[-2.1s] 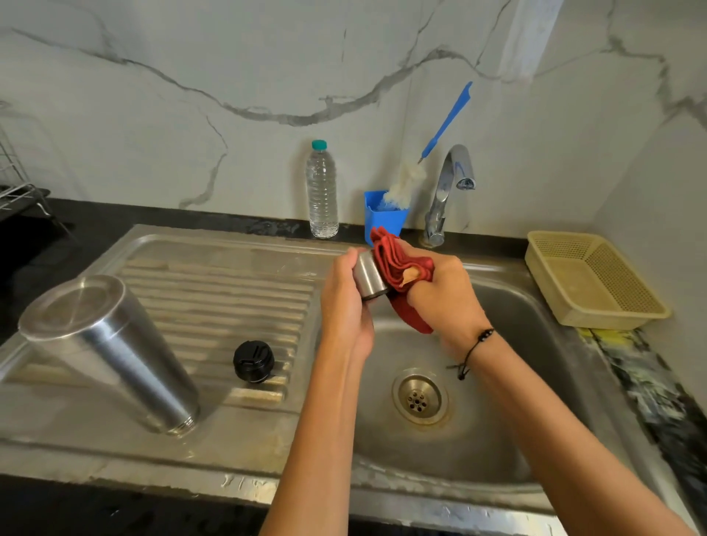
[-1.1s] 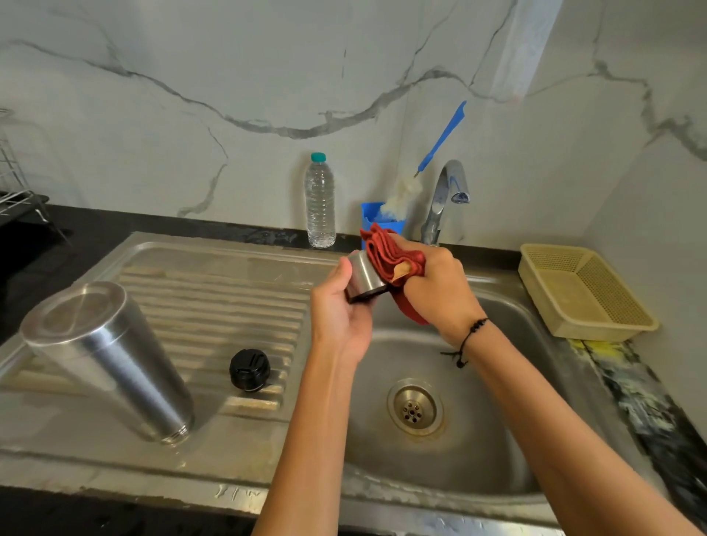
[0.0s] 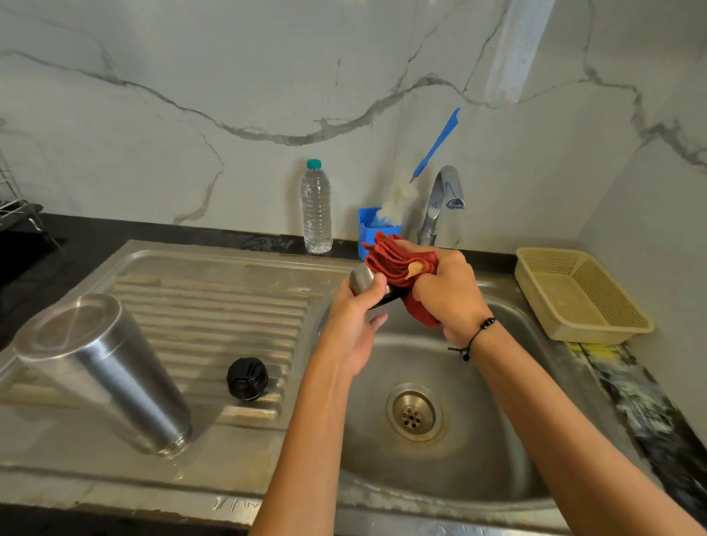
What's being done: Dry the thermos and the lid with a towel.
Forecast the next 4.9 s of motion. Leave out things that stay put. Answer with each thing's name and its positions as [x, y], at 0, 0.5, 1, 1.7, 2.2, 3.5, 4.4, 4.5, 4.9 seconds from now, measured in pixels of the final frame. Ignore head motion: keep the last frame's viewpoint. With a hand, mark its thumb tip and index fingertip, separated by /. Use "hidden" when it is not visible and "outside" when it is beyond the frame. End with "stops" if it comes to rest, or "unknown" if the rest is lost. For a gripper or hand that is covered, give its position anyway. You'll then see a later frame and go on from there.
steel cup lid: [370, 283] [357, 297] [375, 296] [378, 288] [384, 283] hidden [359, 323] [360, 318] [333, 296]
red towel: [400, 267] [364, 259] [399, 274] [399, 263] [413, 261] [365, 284] [371, 295] [377, 293] [360, 300]
left hand: [386, 274]/[386, 268] [367, 280]/[376, 261] [384, 276]/[393, 271] [370, 278]/[393, 274] [380, 284]/[390, 286] [349, 276]/[377, 276] [352, 292]/[377, 283] [350, 292]/[375, 287] [326, 286]/[345, 281]
right hand: [411, 275]/[391, 243] [379, 282]/[362, 231] [407, 280]/[393, 250] [417, 283]/[401, 237] [431, 274]/[419, 228] [380, 303]/[354, 257] [388, 324]/[373, 270] [391, 321]/[375, 269] [385, 332]/[366, 267]

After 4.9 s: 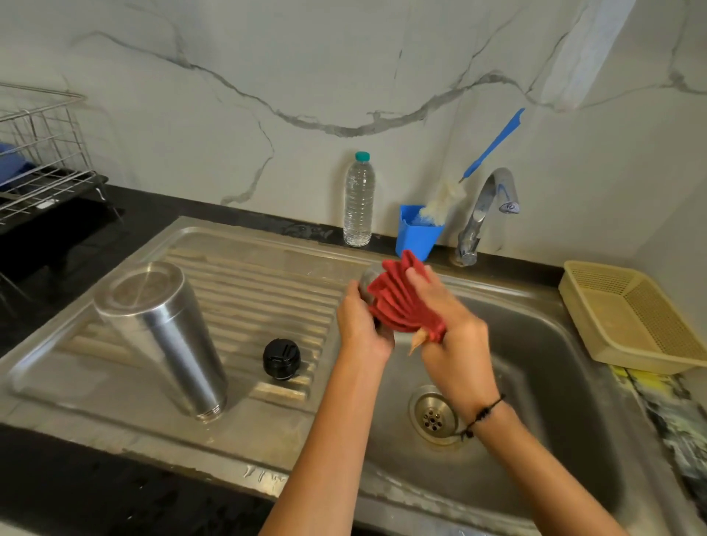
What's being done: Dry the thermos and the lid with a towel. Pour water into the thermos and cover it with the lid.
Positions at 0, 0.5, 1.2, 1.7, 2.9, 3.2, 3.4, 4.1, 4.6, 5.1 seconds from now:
steel thermos body: [170, 343] [170, 343] [170, 343] [170, 343] [170, 343] [170, 343] [170, 343] [170, 343] [180, 341] [186, 359]
steel cup lid: [372, 290] [385, 279] [323, 282] [318, 299] [312, 302] stops
red towel: [403, 296] [419, 275] [366, 288] [370, 297] [580, 323] [586, 327] [591, 329] hidden hidden hidden
left hand: [367, 279]/[385, 276] [385, 276]/[393, 280] [330, 289]/[311, 261] [324, 306]/[305, 280] [504, 331]/[496, 296] [510, 341]/[504, 307] [514, 332]/[506, 292] [160, 301]/[72, 242] [160, 356]/[149, 326] [159, 319]/[188, 331]
right hand: [425, 330]/[413, 264] [421, 283]/[407, 240] [380, 284]/[371, 256] [385, 291]/[376, 265] [614, 313]/[609, 305] [631, 341]/[609, 304] [618, 316]/[611, 307] [234, 276]/[210, 237] [128, 323]/[140, 259] [215, 432]/[165, 338]

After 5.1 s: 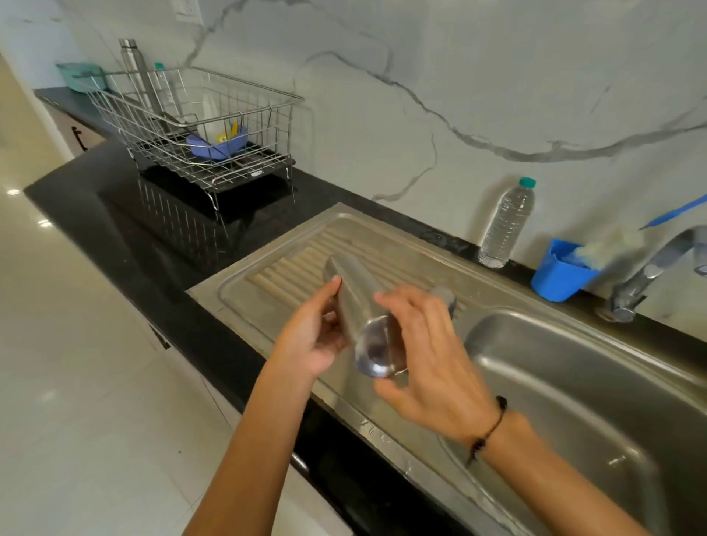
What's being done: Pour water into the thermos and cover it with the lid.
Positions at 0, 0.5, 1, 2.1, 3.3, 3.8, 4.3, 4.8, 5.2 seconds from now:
steel thermos body: [361, 312] [347, 290] [364, 311] [367, 317] stops
clear plastic water bottle: [506, 225] [506, 225] [506, 225] [506, 225] [511, 217] [548, 244] [439, 394] [387, 419] [396, 425]
teal bottle cap: [527, 182] [527, 182] [527, 182] [527, 182] [525, 180] [586, 191] [489, 337] [395, 367] [405, 365]
left hand: [349, 277]/[353, 293] [359, 302]/[322, 254] [371, 340]/[339, 277] [358, 336]/[333, 301] [521, 231]/[496, 202] [574, 257]/[549, 215] [471, 418]/[447, 347] [426, 466]/[398, 361] [412, 442]/[404, 369]
right hand: [375, 373]/[371, 290] [368, 350]/[360, 289] [362, 359]/[364, 302] [399, 350]/[392, 303] [523, 178]/[532, 186] [579, 180]/[597, 184] [465, 321]/[493, 332] [373, 341]/[411, 356] [418, 400]/[405, 401]

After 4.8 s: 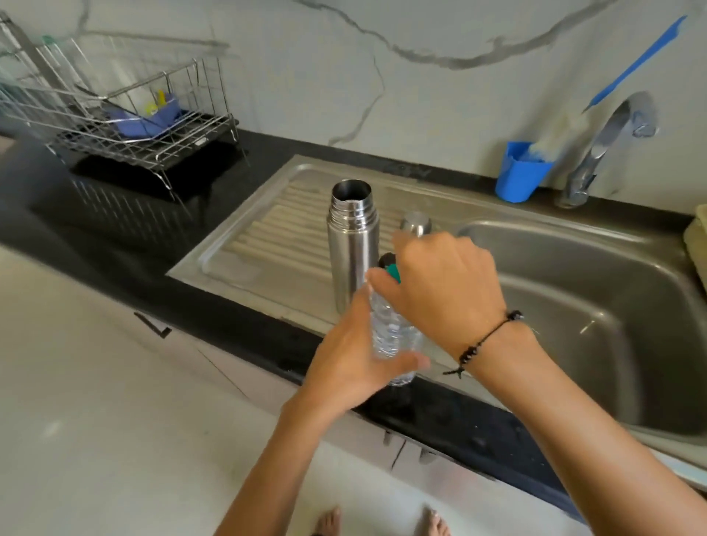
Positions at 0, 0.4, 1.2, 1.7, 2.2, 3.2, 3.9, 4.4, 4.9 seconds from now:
clear plastic water bottle: [393, 329] [382, 327] [382, 323] [389, 324] [390, 325] [393, 308] [422, 207] [433, 173] [457, 139]
teal bottle cap: [392, 272] [359, 262] [361, 257] hidden hidden hidden [411, 341] stops
left hand: [436, 349]/[393, 274] [420, 335]/[399, 280] [413, 343]/[406, 283] [414, 344]/[395, 278] [415, 346]/[393, 280] [391, 264]/[377, 216] [382, 225]/[361, 194] stops
right hand: [367, 254]/[404, 257] [417, 298]/[407, 298] [367, 263]/[390, 251] [432, 286]/[426, 282] [404, 335]/[407, 338] [369, 328]/[410, 279] [427, 231]/[432, 164] [448, 181]/[408, 115] [437, 140]/[370, 113]

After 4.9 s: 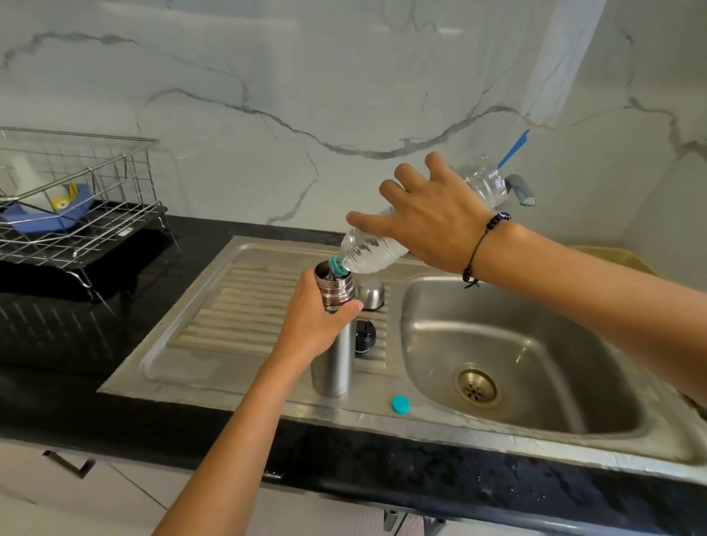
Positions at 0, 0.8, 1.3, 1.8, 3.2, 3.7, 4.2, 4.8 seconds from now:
clear plastic water bottle: [418, 221] [417, 222] [416, 220] [420, 220] [399, 311] [391, 383] [400, 387] [401, 384]
left hand: [360, 300]/[331, 273] [358, 302]/[330, 272] [359, 300]/[332, 273] [361, 298]/[333, 271] [359, 297]/[313, 254] [404, 363]/[391, 323] [417, 368]/[404, 332] [419, 366]/[406, 327]
right hand: [404, 223]/[346, 206] [403, 224]/[346, 205] [406, 222]/[352, 206] [415, 219]/[362, 207] [378, 334]/[397, 276] [377, 413]/[382, 347] [415, 383]/[404, 379] [397, 397]/[405, 399]

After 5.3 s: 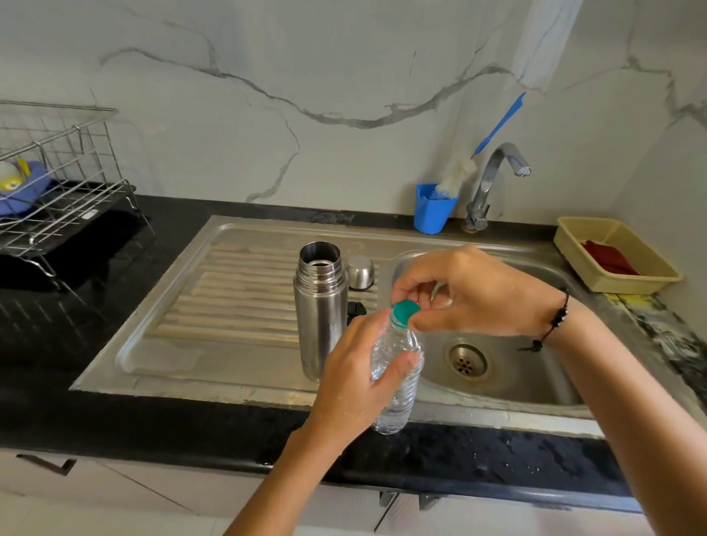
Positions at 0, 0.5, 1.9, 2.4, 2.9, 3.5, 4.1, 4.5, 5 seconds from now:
clear plastic water bottle: [397, 370] [393, 376] [399, 371] [416, 200] [374, 175] [375, 178] [371, 183] stops
teal bottle cap: [405, 313] [397, 319] [413, 321] [427, 155] [370, 138] stops
black thermos stopper: [356, 312] [356, 312] [356, 312] [356, 312] [356, 312] [356, 312] [356, 312] [354, 315] [360, 255]
left hand: [418, 347]/[401, 309] [415, 351]/[400, 312] [389, 383]/[381, 345] [403, 209]/[393, 191] [360, 171]/[356, 164] [364, 174]/[367, 175] [368, 177]/[368, 169] [377, 237]/[341, 182] [353, 300]/[299, 254]
right hand: [407, 320]/[393, 304] [391, 315]/[385, 308] [405, 412]/[394, 350] [416, 231]/[415, 197] [374, 186]/[378, 166] [381, 188]/[381, 170] [403, 214]/[395, 193] [354, 328]/[338, 290] [359, 272]/[344, 240]

